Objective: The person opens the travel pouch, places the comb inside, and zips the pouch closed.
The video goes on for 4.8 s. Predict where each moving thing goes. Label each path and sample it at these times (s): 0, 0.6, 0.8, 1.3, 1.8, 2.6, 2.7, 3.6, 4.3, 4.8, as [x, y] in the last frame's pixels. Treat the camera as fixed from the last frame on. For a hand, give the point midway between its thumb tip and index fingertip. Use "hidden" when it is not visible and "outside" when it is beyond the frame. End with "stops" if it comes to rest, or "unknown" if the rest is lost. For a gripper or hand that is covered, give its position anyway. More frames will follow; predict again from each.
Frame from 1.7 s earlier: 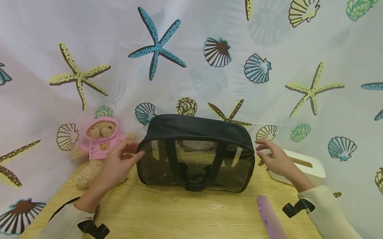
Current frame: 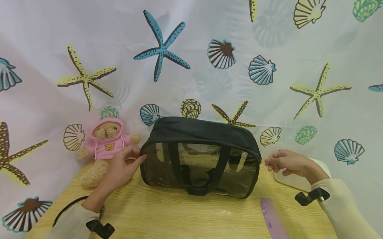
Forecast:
right hand: [249, 159] [248, 148] [245, 146] [239, 141] [228, 137] [209, 133] [207, 132] [184, 129] [166, 126] [155, 125]

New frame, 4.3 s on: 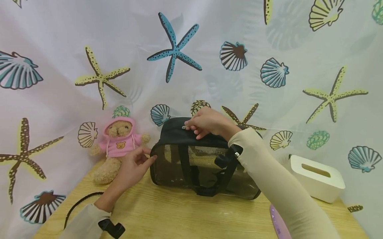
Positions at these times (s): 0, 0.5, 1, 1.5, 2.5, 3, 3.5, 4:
left hand: [150, 153] [149, 153] [149, 153] [149, 154] [163, 127] [186, 134] [188, 133] [190, 132]
right hand: [176, 127] [166, 125] [168, 131] [170, 135] [211, 137] [209, 139] [207, 134] [208, 135]

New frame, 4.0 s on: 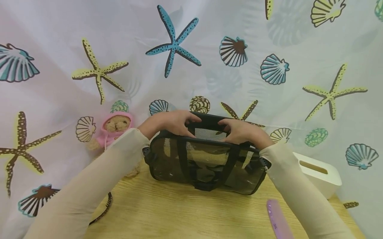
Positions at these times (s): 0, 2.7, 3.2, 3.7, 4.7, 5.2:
purple plastic comb: [279, 222] hidden [295, 214] [294, 207] [317, 187] [290, 137]

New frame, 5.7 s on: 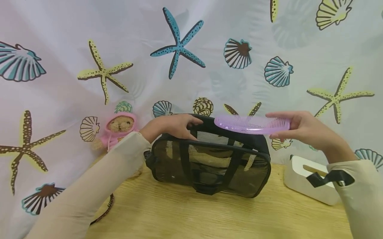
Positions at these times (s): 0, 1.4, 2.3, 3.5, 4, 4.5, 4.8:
purple plastic comb: [252, 125] [220, 136] [215, 143] [211, 146] [209, 150] [208, 153] [208, 154]
right hand: [251, 127] [215, 134] [205, 140] [206, 138] [206, 139] stops

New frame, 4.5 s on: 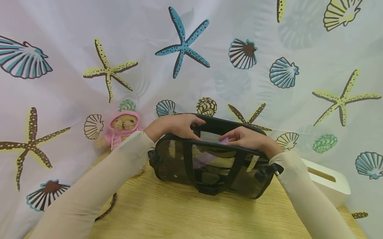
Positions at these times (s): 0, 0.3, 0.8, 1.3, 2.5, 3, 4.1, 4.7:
purple plastic comb: [211, 153] [211, 154] [211, 171] stops
right hand: [209, 140] [208, 141] [208, 140] [210, 136] [184, 126] [178, 129] [173, 127] [183, 125]

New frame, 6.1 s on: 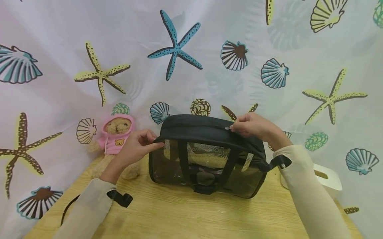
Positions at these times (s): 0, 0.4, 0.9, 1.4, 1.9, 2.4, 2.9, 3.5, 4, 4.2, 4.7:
left hand: [153, 142] [152, 143] [151, 144] [150, 144] [150, 144] [150, 144] [151, 143] [150, 144] [150, 144] [151, 144] [147, 135]
right hand: [223, 128] [233, 130] [244, 134] [248, 142] [253, 147] [257, 153] [256, 160] [250, 164] [250, 166] [249, 167] [256, 164]

